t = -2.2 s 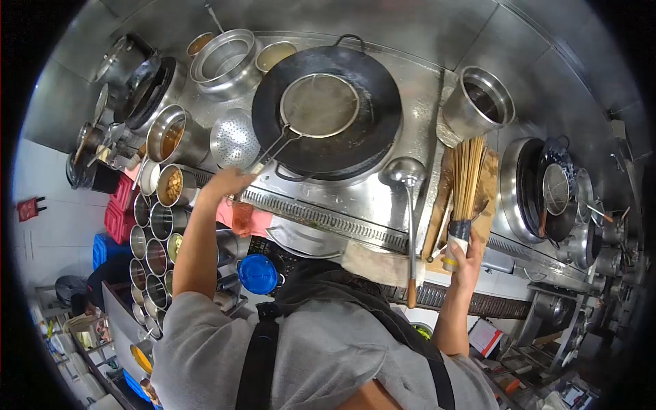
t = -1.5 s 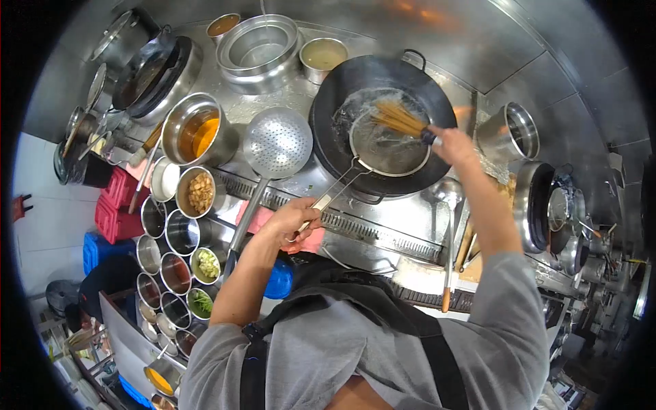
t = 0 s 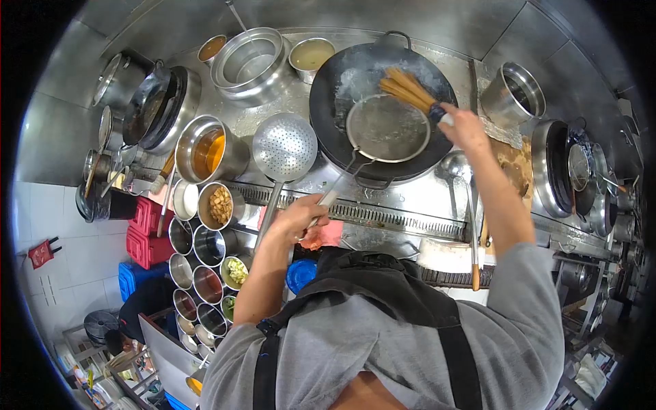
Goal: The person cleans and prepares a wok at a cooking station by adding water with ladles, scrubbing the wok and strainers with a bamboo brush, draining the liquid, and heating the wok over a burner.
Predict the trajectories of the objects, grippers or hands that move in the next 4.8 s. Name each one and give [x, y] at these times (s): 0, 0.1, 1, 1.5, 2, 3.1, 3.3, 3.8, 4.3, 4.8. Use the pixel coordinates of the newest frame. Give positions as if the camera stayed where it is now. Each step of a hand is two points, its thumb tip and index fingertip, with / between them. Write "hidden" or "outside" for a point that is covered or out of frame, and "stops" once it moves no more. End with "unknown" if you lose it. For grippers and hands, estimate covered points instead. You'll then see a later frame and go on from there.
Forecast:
fine mesh strainer with handle: [387, 128] [396, 127] [381, 120] [393, 129] [373, 127] [385, 115] [379, 127] [390, 118] [323, 79] [274, 91]
bamboo wok brush: [416, 96] [392, 116] [383, 135] [399, 104] [437, 108] [383, 131] [434, 131] [386, 118] [435, 136] [428, 147]
left hand: [325, 210]/[327, 210] [334, 204]/[334, 203] [322, 199]/[325, 197] [329, 206]/[332, 205] [314, 212]/[318, 208] [333, 199]/[332, 197] [325, 211]/[325, 212] [338, 200]/[340, 197] [246, 201]/[245, 183] [219, 162]/[221, 151]
right hand: [444, 125]/[443, 108] [419, 143]/[417, 127] [419, 158]/[415, 138] [421, 130]/[424, 114] [468, 137]/[467, 117] [414, 157]/[412, 138] [465, 150]/[461, 133] [412, 146]/[410, 134] [461, 171]/[466, 153] [454, 180]/[461, 160]

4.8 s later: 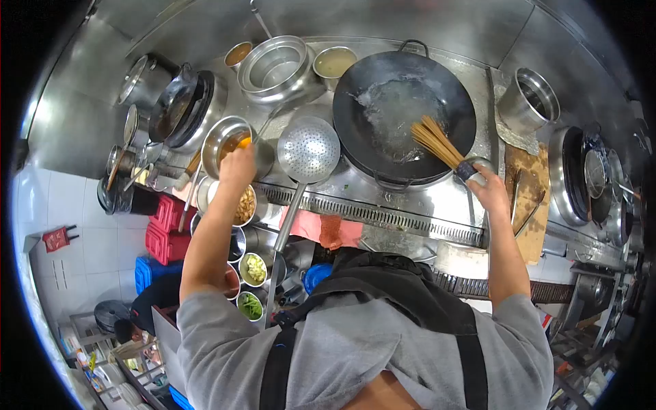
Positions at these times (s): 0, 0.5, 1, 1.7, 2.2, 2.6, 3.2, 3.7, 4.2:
fine mesh strainer with handle: [299, 95] [284, 100] [458, 37] [540, 90] stops
bamboo wok brush: [445, 150] [471, 162] [491, 217] [497, 252] [482, 151] [408, 87] [434, 85] [419, 160] [481, 135]
red-orange cloth: [330, 231] [330, 231] [330, 231] [330, 231] [330, 231] [329, 224] [331, 223] [318, 217] [381, 182]
left hand: [246, 158]/[248, 148] [245, 175]/[243, 163] [442, 149]/[438, 135] [541, 192]/[532, 184] [320, 238]/[310, 231] [333, 233]/[322, 231] [337, 232]/[321, 217] [323, 218]/[330, 211] [374, 165]/[384, 176]
right hand: [470, 182]/[477, 163] [494, 209]/[500, 194] [502, 254]/[506, 242] [504, 288]/[507, 277] [511, 196]/[515, 175] [432, 110]/[429, 93] [462, 103]/[459, 88] [463, 172]/[458, 152] [510, 169]/[513, 152]

